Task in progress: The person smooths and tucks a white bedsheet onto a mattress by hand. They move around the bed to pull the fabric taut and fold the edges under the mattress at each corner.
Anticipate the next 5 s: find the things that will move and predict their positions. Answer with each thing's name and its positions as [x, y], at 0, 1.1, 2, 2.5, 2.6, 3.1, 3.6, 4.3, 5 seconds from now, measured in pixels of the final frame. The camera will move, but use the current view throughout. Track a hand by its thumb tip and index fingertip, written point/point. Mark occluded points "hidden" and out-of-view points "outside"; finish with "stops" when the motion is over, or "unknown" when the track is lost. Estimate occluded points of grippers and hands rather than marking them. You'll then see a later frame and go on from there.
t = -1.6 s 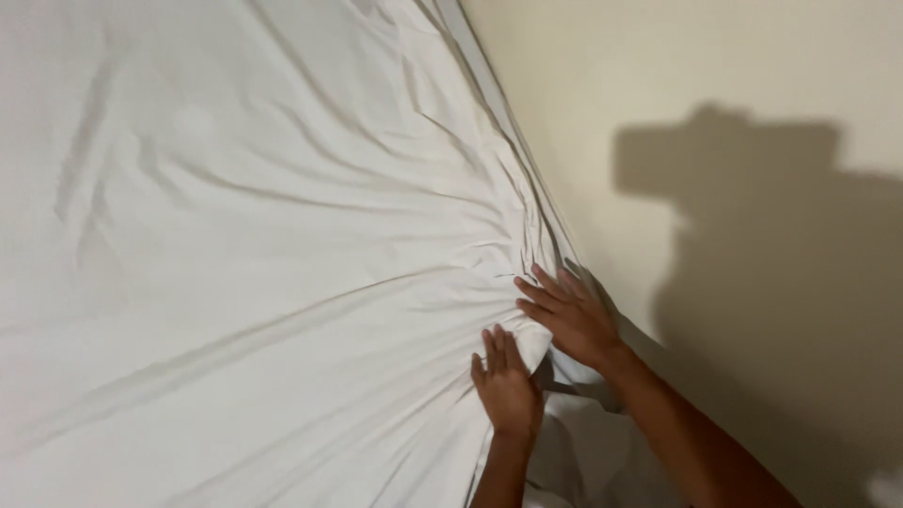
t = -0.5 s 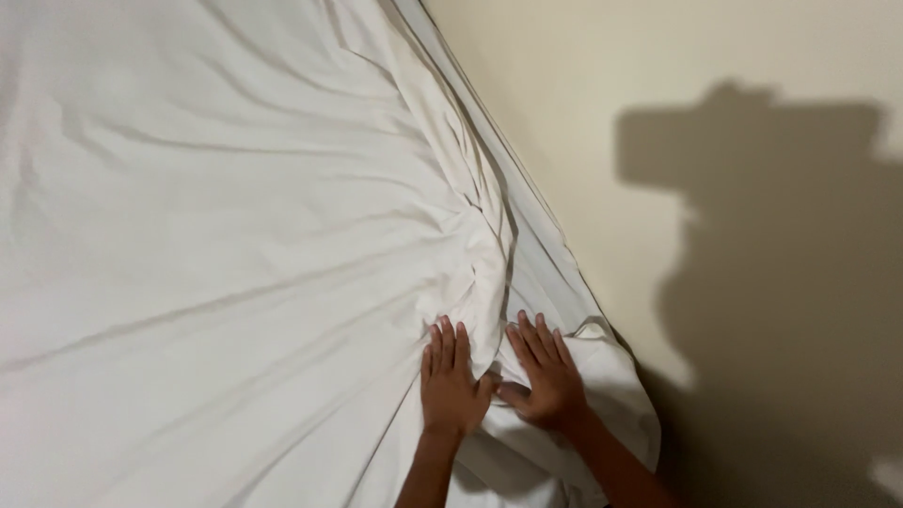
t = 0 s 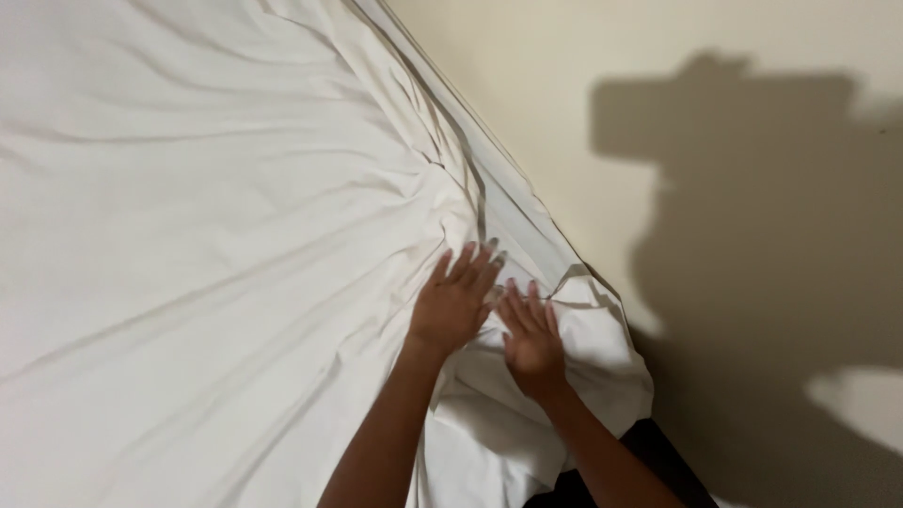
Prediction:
white bedsheet: [233, 254] [235, 239] [57, 404] stops
left hand: [487, 304]/[499, 262] [480, 366]/[471, 315] outside outside outside outside outside outside outside
right hand: [507, 337]/[500, 298] [567, 330]/[569, 300] outside outside outside outside outside outside [840, 479]/[811, 424]

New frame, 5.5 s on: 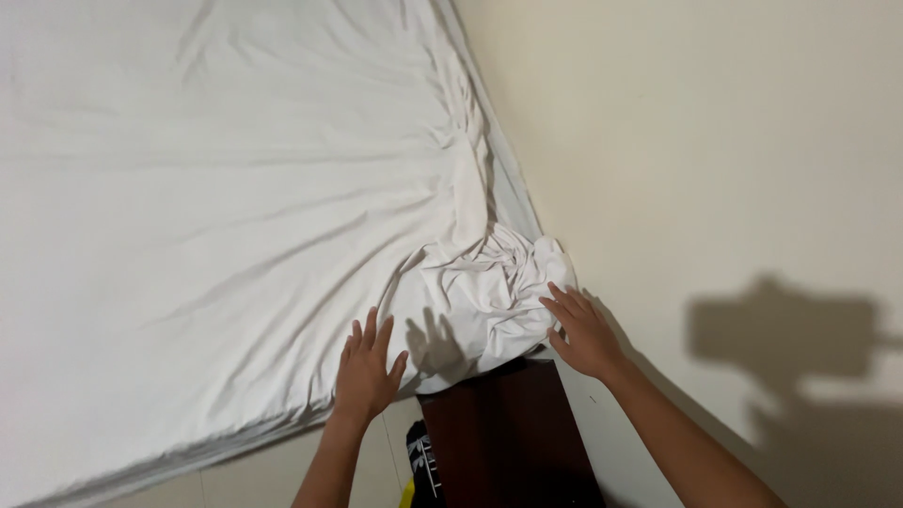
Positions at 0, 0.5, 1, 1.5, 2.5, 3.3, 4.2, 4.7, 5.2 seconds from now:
white bedsheet: [233, 212] [233, 212] [292, 195] [307, 196] [316, 205] [344, 201] [341, 205] [316, 208] [284, 213]
left hand: [405, 354]/[388, 318] [441, 304]/[428, 271] [458, 271]/[452, 239] [467, 266]/[465, 235] [463, 264]/[465, 243] [508, 270]/[524, 244] [524, 283]/[509, 256] [474, 286]/[473, 262] [458, 296]/[439, 267]
right hand: [550, 330]/[542, 299] [515, 250]/[511, 222] [481, 234]/[488, 194] [509, 244]/[497, 220] [494, 280]/[484, 255] [531, 281]/[525, 257] [530, 327]/[525, 293] [506, 284]/[500, 256] [458, 260]/[439, 249]

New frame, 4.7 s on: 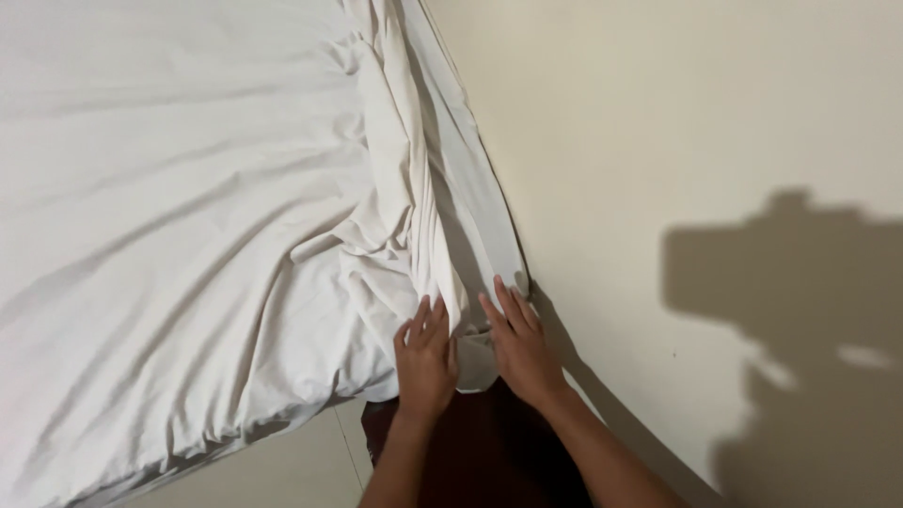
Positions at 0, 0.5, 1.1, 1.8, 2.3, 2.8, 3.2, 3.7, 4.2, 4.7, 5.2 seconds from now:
white bedsheet: [226, 226] [157, 245] [134, 259] [237, 229] [258, 225] [260, 226] [201, 227] [114, 100] stops
left hand: [449, 339]/[445, 305] [421, 373]/[389, 335] [417, 383]/[396, 329] [528, 347]/[511, 292] [489, 341]/[482, 305] [542, 368]/[532, 325] [485, 410]/[482, 359] outside/[240, 473] outside unknown
right hand: [494, 334]/[483, 296] [420, 317]/[390, 303] [401, 310]/[373, 280] [547, 291]/[541, 262] [518, 327]/[494, 303] [551, 340]/[539, 310] [571, 393]/[558, 347] outside/[575, 461] outside unknown

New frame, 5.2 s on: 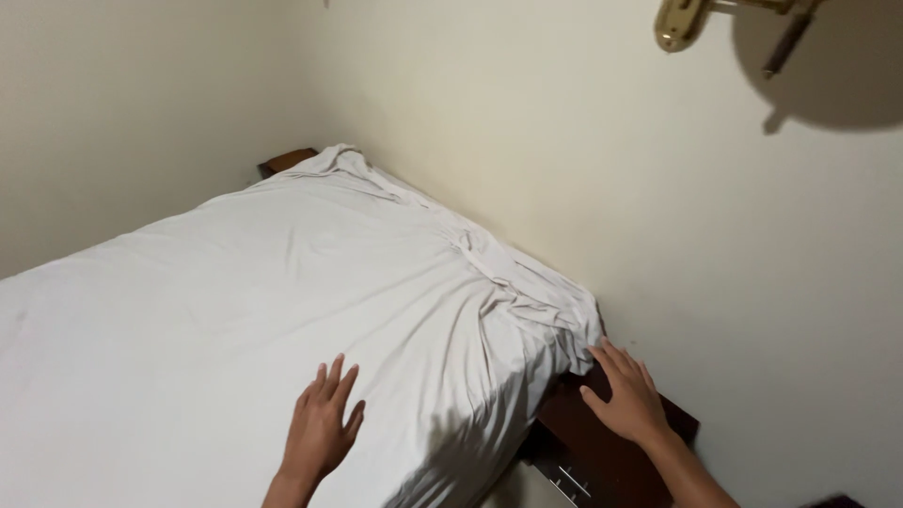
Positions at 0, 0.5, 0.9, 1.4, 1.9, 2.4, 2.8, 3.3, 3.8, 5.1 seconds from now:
white bedsheet: [268, 339] [268, 339] [268, 339] [268, 339] [268, 339] [268, 339] [268, 339] [268, 339] [268, 339] outside
left hand: [359, 405]/[353, 364] outside outside outside outside outside outside outside outside outside
right hand: [585, 389]/[592, 346] outside outside outside outside unknown

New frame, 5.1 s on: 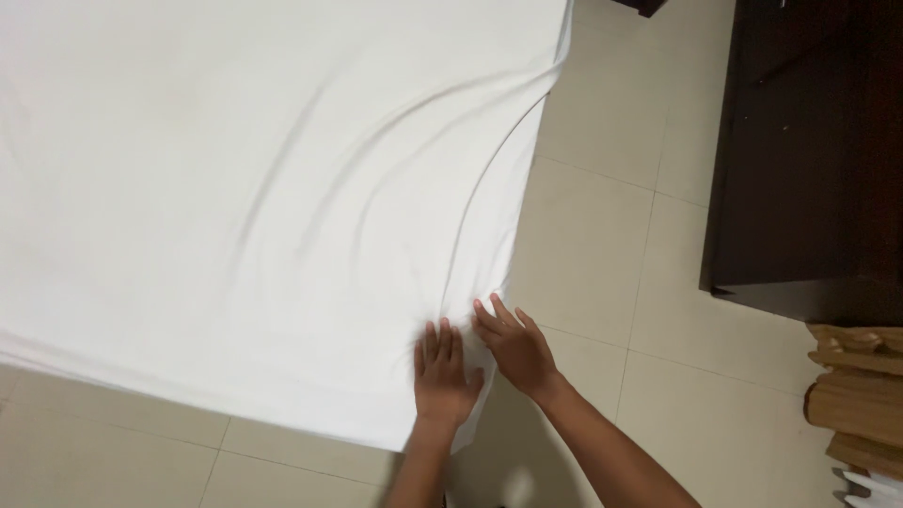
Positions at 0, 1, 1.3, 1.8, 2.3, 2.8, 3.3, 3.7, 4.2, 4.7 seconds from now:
white bedsheet: [268, 190] [246, 169] [241, 169] [227, 222] [228, 239] [222, 217] outside stops
left hand: [479, 372]/[452, 328] [468, 360]/[468, 344] [442, 383]/[434, 359] [408, 401]/[408, 371] [401, 393]/[403, 380] [411, 415]/[417, 401] outside/[363, 480] outside unknown
right hand: [493, 345]/[476, 319] [503, 337]/[496, 317] [505, 363]/[501, 333] [422, 402]/[410, 369] [415, 395]/[405, 383] [430, 417]/[420, 390] [479, 470]/[475, 430] outside/[514, 489] outside outside

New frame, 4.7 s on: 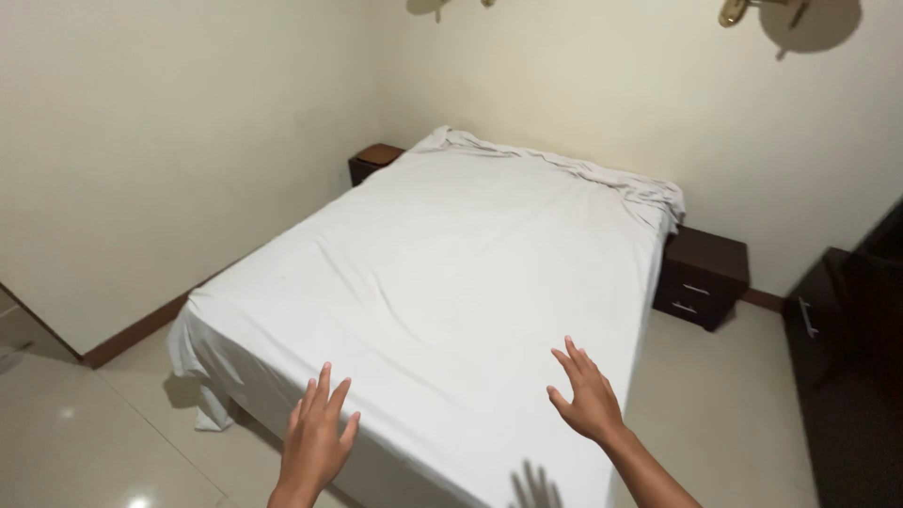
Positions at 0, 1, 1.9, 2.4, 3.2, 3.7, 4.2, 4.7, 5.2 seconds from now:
left hand: [356, 416]/[349, 378] [266, 289]/[259, 270] [190, 218]/[186, 206] [219, 192]/[220, 181] [237, 190]/[245, 182] [215, 200]/[223, 192] [195, 205]/[204, 199] [208, 219]/[218, 215] [242, 263]/[256, 258]
right hand: [551, 390]/[555, 351] [411, 255]/[413, 231] [314, 195]/[318, 179] [329, 182]/[336, 169] [314, 219]/[328, 207] [280, 229]/[298, 217] [262, 229]/[279, 219] [262, 244]/[280, 236] [266, 274]/[286, 265]

